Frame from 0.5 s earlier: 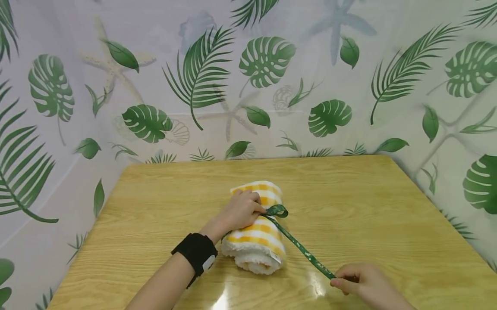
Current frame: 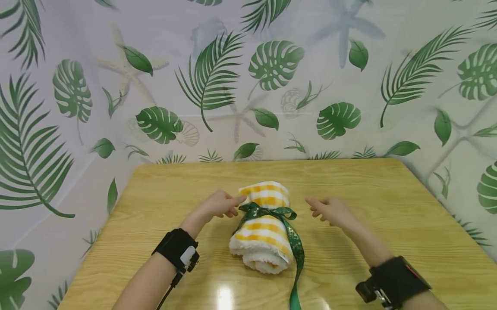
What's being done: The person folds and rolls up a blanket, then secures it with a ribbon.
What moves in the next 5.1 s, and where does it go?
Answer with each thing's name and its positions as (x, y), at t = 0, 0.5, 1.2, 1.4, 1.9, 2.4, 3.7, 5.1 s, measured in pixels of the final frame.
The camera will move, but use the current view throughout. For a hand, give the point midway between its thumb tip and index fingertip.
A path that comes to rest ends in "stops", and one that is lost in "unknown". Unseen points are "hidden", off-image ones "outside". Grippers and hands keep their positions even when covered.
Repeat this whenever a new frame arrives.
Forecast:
left hand: (252, 198) (256, 198) (256, 195) (259, 199) (251, 201) (252, 197) (246, 214) (233, 205)
right hand: (310, 201) (292, 207) (292, 208) (293, 207) (292, 207) (291, 208) (290, 195) unknown

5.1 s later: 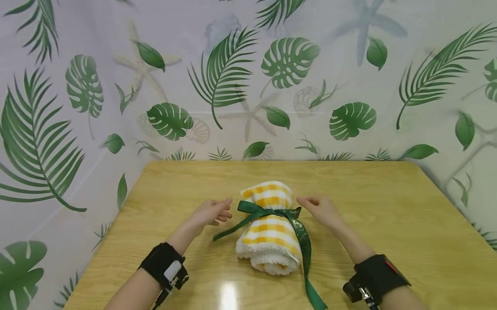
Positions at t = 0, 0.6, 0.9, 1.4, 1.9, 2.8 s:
left hand: (242, 204) (252, 207) (248, 208) (245, 209) (247, 208) (243, 228)

